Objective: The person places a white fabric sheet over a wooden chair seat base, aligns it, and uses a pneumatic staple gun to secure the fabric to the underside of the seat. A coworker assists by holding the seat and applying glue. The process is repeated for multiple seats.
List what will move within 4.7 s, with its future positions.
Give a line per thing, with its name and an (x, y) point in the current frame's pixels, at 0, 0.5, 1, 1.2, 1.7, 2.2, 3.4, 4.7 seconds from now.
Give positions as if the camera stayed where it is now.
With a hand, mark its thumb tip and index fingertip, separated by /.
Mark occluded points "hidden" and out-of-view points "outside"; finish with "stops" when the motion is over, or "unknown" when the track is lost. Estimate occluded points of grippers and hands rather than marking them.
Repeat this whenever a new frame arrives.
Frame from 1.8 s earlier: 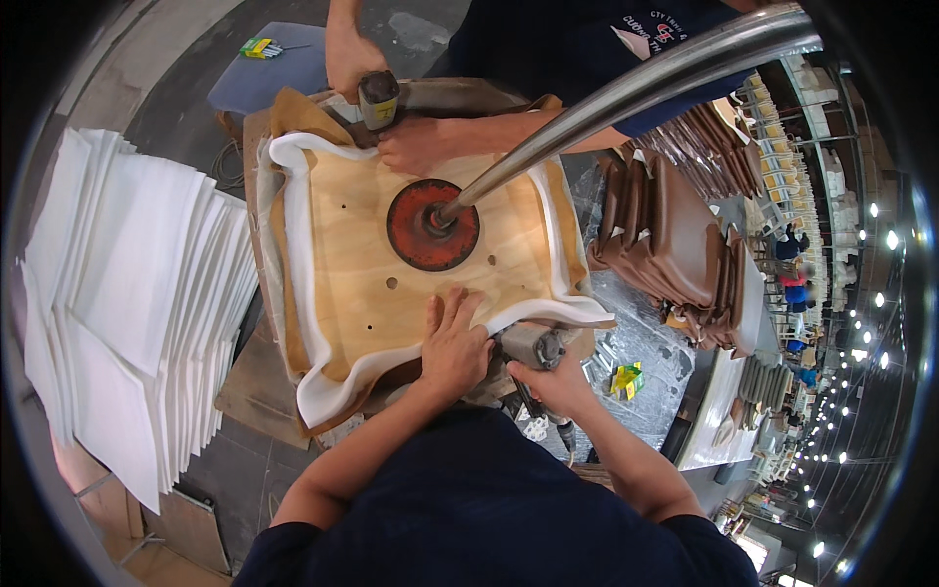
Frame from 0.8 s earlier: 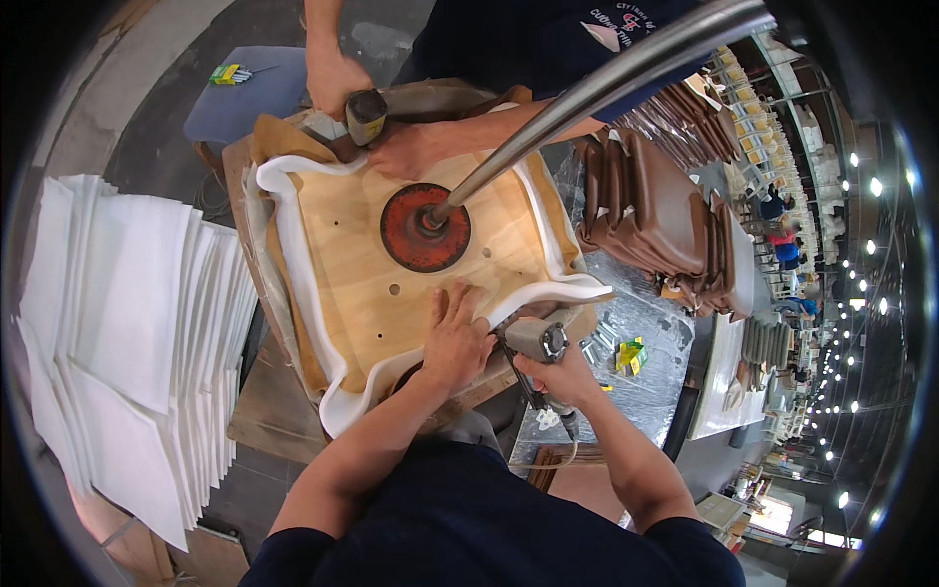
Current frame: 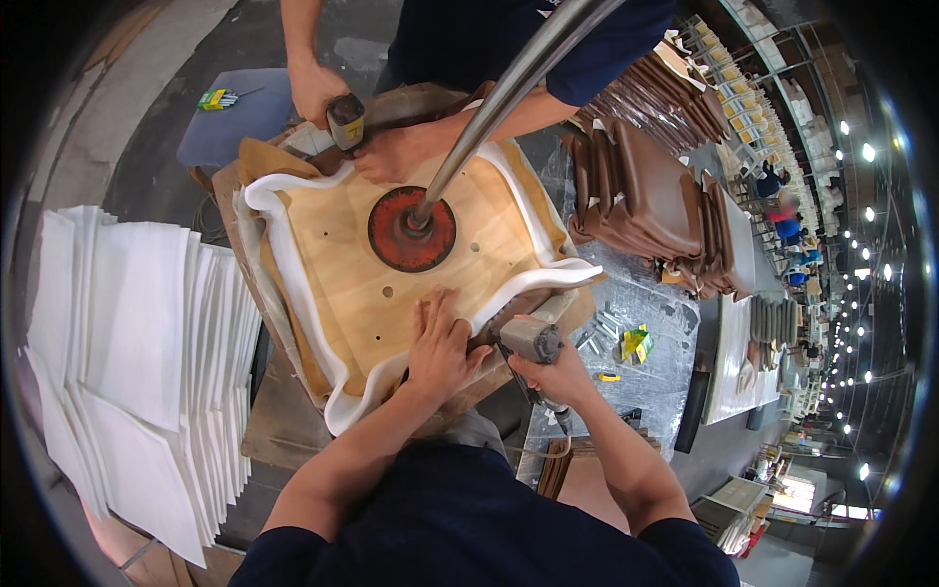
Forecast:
grey pneumatic staple gun: (528, 342) (522, 343) (523, 344) (518, 347) (513, 340) (506, 349) (512, 355) (509, 364)
left hand: (485, 349)/(465, 336) (480, 342)/(471, 341) (477, 345)/(464, 337) (474, 344)/(466, 335) (469, 351)/(457, 342) (466, 347)/(460, 339) (462, 351)/(445, 296) (456, 346)/(446, 297)
right hand: (510, 360)/(517, 325) (505, 367)/(510, 329) (502, 365)/(507, 328) (500, 369)/(504, 330) (497, 362)/(503, 325) (490, 370)/(496, 334) (489, 375)/(497, 338) (487, 383)/(495, 349)

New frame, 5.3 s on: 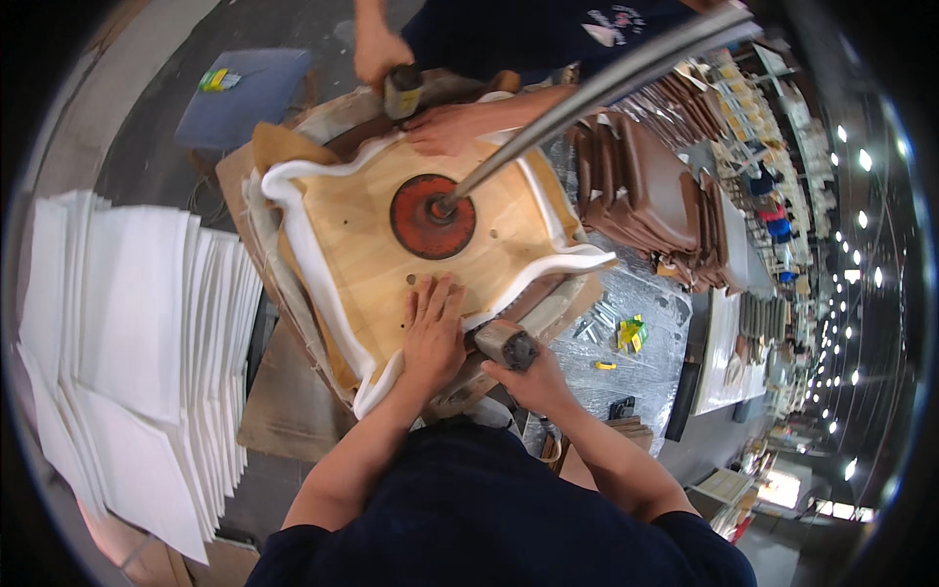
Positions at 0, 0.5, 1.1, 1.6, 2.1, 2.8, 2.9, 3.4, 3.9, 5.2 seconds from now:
grey pneumatic staple gun: (506, 346) (542, 428) (544, 401) (544, 378) (507, 382) (488, 375) (486, 375) (491, 375) (547, 349) (543, 367)
left hand: (457, 321)/(460, 286) (496, 359)/(504, 319) (450, 390)/(453, 345) (472, 377)/(479, 331) (382, 323)/(372, 286) (349, 317)/(344, 282) (348, 317)/(344, 282) (334, 315)/(343, 285) (339, 337)/(347, 320) (494, 337)/(482, 335)
right hand: (487, 367)/(499, 328) (518, 434)/(543, 398) (525, 412)/(547, 373) (524, 390)/(545, 349) (485, 395)/(508, 350) (463, 381)/(494, 344) (463, 381)/(493, 343) (465, 379)/(497, 342) (526, 348)/(562, 318) (525, 380)/(539, 348)

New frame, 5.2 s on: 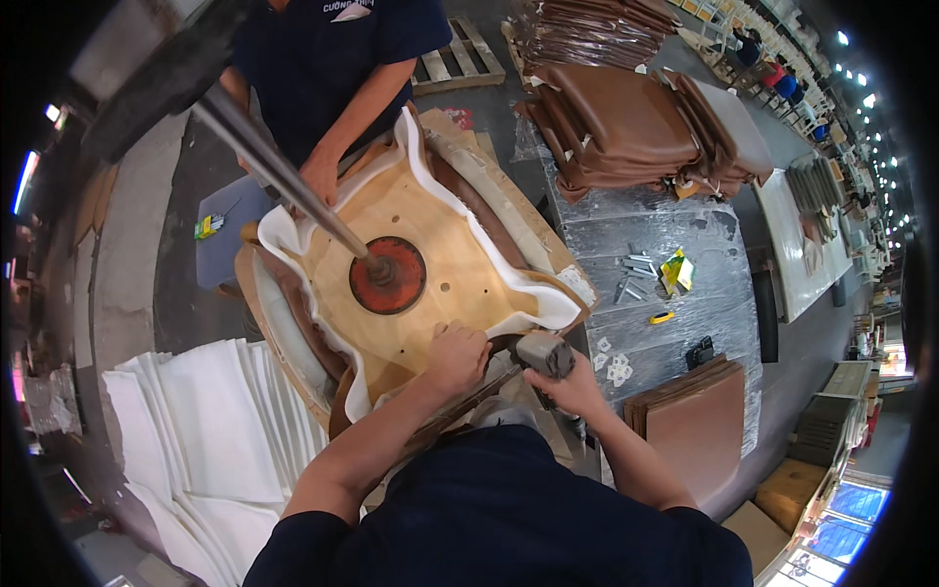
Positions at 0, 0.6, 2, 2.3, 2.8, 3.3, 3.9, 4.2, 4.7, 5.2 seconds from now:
grey pneumatic staple gun: (543, 357) (537, 329) (519, 322) (523, 332) (524, 329) (484, 362) (471, 363) (519, 368) (526, 326) (512, 310)
left hand: (489, 346)/(479, 348) (495, 341)/(484, 335) (472, 317)/(464, 316) (452, 389)/(438, 381) (451, 377)/(442, 374) (449, 368)/(442, 372) (453, 374)/(448, 372) (474, 355)/(461, 341) (493, 331)/(483, 327) (494, 323)/(484, 321)
right hand: (525, 377)/(535, 340) (517, 350)/(528, 322) (500, 342)/(505, 321) (504, 354)/(512, 317) (507, 346)/(515, 308) (463, 379)/(475, 376) (449, 378)/(469, 382) (493, 380)/(502, 371) (507, 342)/(518, 344) (494, 329)/(510, 323)

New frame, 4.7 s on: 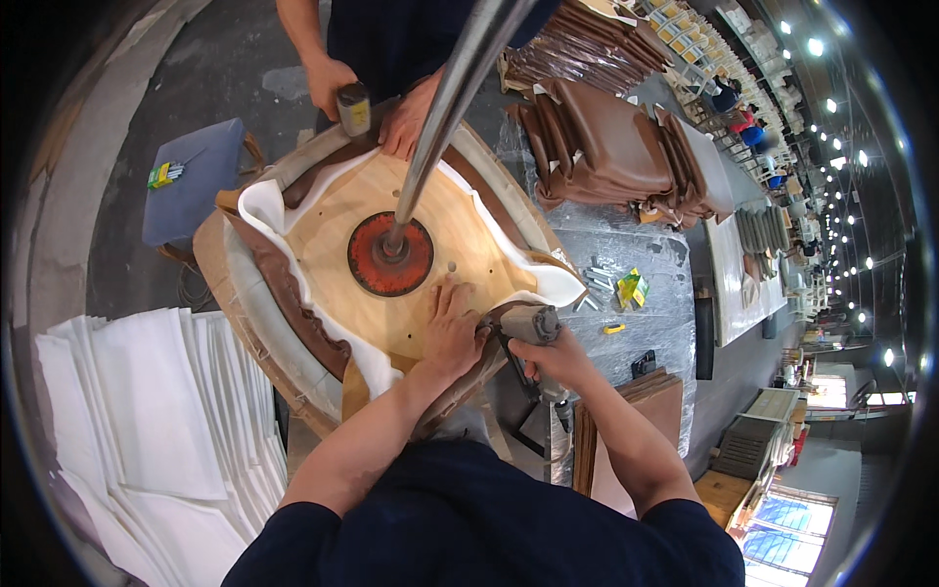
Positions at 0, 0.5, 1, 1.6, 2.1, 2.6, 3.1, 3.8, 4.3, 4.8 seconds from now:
grey pneumatic staple gun: (528, 327) (496, 300) (490, 310) (480, 320) (469, 327) (462, 334) (442, 341) (432, 353) (419, 357) (417, 379)
left hand: (487, 329)/(476, 324) (487, 321)/(477, 318) (486, 328)/(475, 325) (476, 332)/(467, 329) (468, 336)/(459, 328) (469, 341)/(457, 334) (463, 339)/(455, 333) (462, 354)/(447, 317) (459, 352)/(435, 301) (452, 356)/(423, 303)
right hand: (510, 341)/(517, 344) (497, 327)/(509, 323) (498, 337)/(508, 330) (496, 344)/(505, 336) (491, 349)/(500, 340) (488, 345)/(499, 340) (479, 349)/(490, 346) (474, 350)/(487, 351) (468, 359)/(481, 360) (463, 365)/(478, 364)

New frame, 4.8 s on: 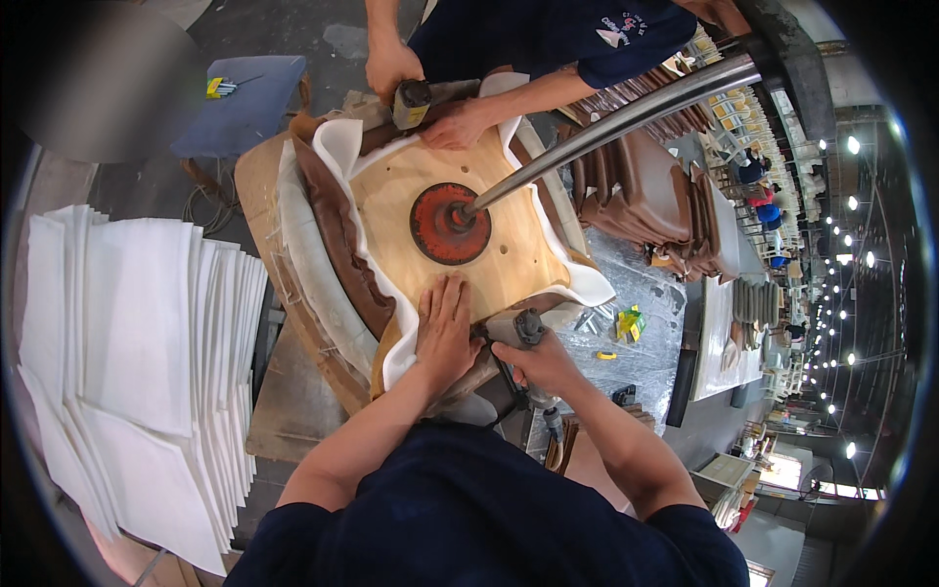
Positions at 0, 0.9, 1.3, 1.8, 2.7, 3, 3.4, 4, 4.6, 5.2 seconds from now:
grey pneumatic staple gun: (515, 332) (567, 384) (564, 381) stops
wooden seat with white padding and brown cover: (453, 241) (496, 253) (496, 245) (510, 245) (450, 235) (442, 243) (447, 235) (447, 238) (450, 228) (485, 237)
square padded seat mold on a swivel board: (430, 258) (430, 258) (430, 258) (438, 247) (429, 247) (415, 252) (424, 238) (421, 243) (427, 238) (442, 236)
left hand: (478, 338)/(466, 280) (479, 380)/(491, 339) (476, 377)/(484, 338) (499, 376)/(506, 338) (339, 286)/(303, 252) (329, 291)/(292, 258) (341, 285)/(302, 250) (335, 287)/(295, 256) (337, 272)/(301, 239) (508, 356)/(523, 330)
right hand: (494, 347)/(504, 350) (560, 376)/(562, 383) (569, 368)/(568, 367) (581, 357)/(586, 359) (567, 228)/(567, 228) (557, 233)/(551, 228) (567, 230)/(559, 226) (564, 232)/(556, 229) (585, 236)/(573, 231) (570, 419)/(565, 420)

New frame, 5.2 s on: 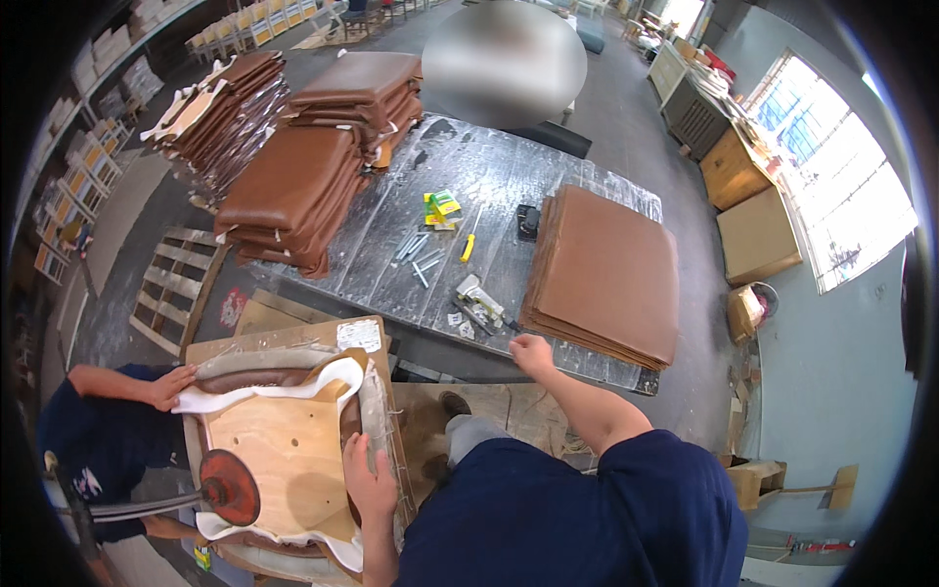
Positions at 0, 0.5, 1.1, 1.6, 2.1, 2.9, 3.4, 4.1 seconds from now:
wooden seat with white padding and brown cover: (273, 464) (269, 463) (274, 474) (123, 420) stops
square padded seat mold on a swivel board: (295, 453) (307, 434) (314, 420) (297, 439) (283, 443) (283, 470) stops
brown leather sheet with tan backing: (610, 273) (610, 273) (594, 260) (593, 267) (610, 241) (625, 212) (569, 188) (459, 261)
left hand: (377, 457)/(358, 436) (395, 455)/(359, 449) (404, 443)/(360, 432) (406, 461)/(366, 459) (395, 420)/(356, 421) (381, 381)/(334, 384) (400, 409)/(353, 406) (415, 467)/(374, 470)
right hand: (505, 340)/(508, 341) (561, 277)/(562, 275) (554, 255)/(551, 253) (594, 241)/(598, 244) (638, 218)/(645, 206) (691, 155)/(692, 156) (659, 93)/(655, 87) (489, 168)/(473, 171)

